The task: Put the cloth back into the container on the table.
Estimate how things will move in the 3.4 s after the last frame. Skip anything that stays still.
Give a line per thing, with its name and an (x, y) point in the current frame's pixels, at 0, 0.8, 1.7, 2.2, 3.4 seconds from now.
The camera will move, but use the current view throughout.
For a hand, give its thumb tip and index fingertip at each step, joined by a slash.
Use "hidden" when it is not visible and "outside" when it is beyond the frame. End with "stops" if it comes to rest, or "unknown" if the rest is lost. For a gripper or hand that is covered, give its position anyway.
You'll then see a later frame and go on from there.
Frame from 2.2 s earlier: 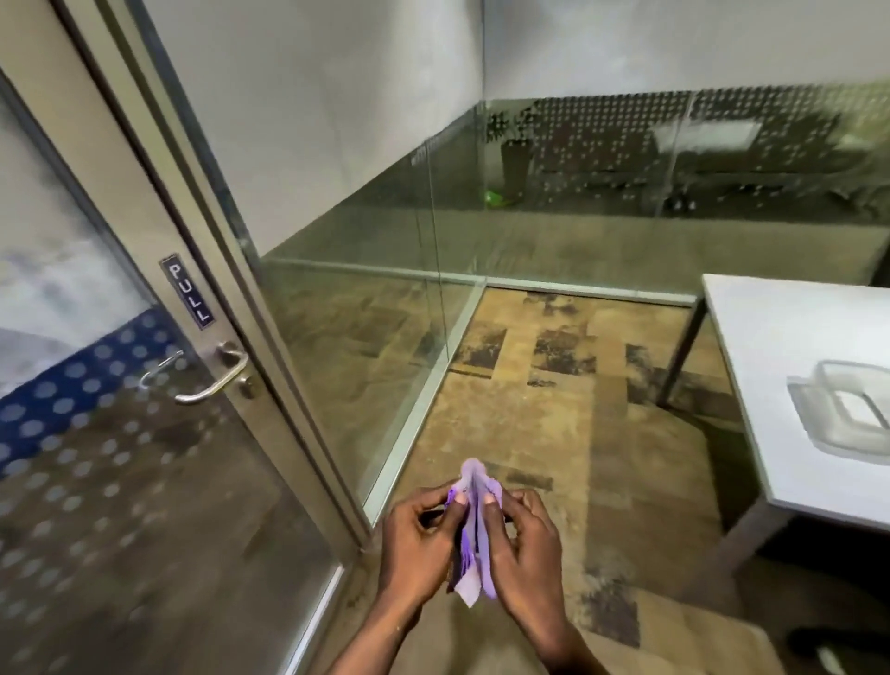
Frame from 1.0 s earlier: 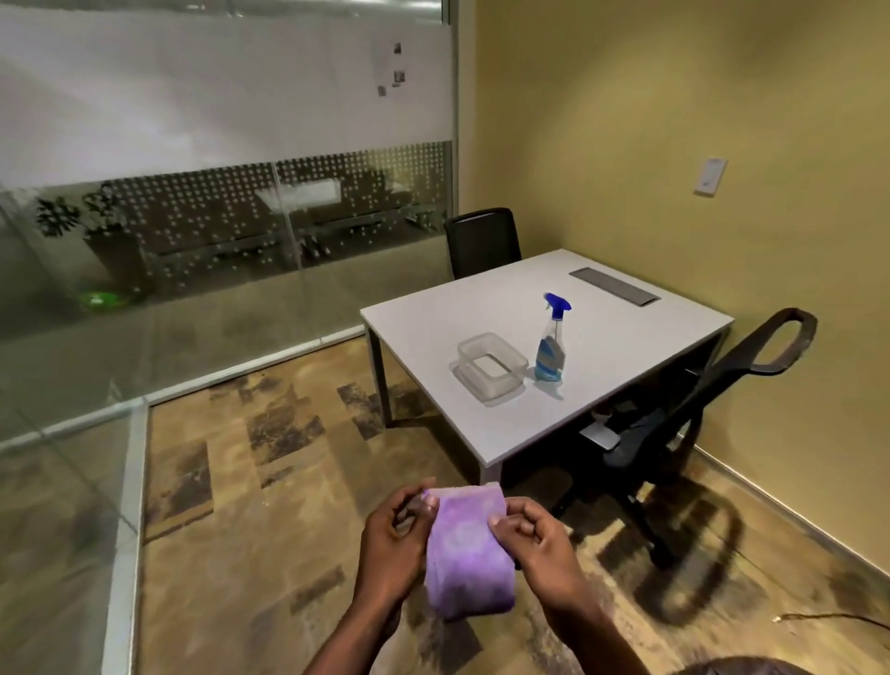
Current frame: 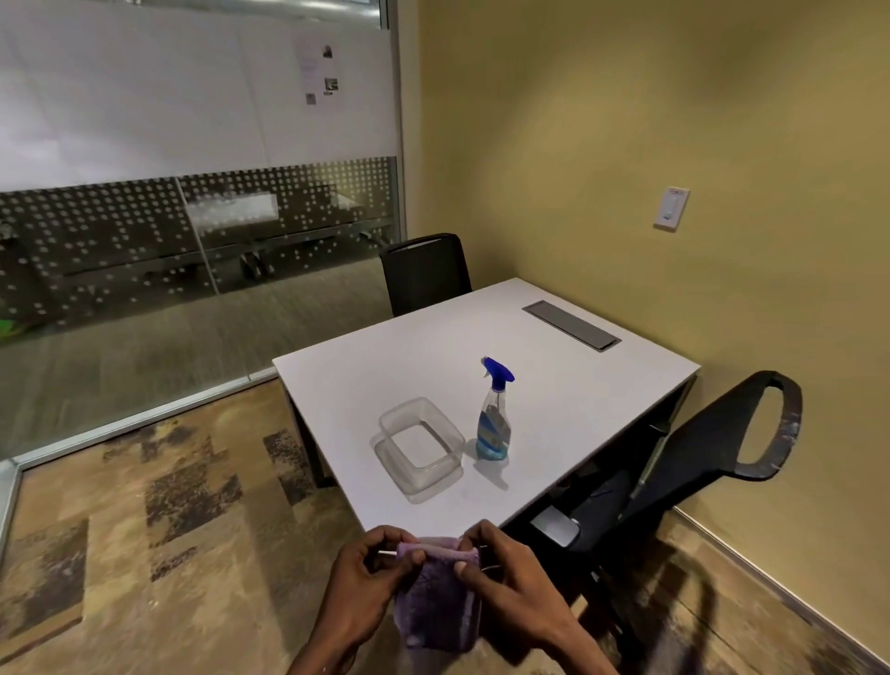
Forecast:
purple cloth: (438, 593) (438, 425) (457, 414) (426, 422) (410, 410)
left hand: (420, 558)/(414, 555) (429, 411)/(427, 415) (453, 416)/(442, 429) (413, 424)/(405, 413) (399, 420)/(393, 399)
right hand: (460, 562)/(463, 560) (449, 393)/(455, 398) (457, 392)/(476, 393) (442, 414)/(435, 405) (421, 412)/(416, 404)

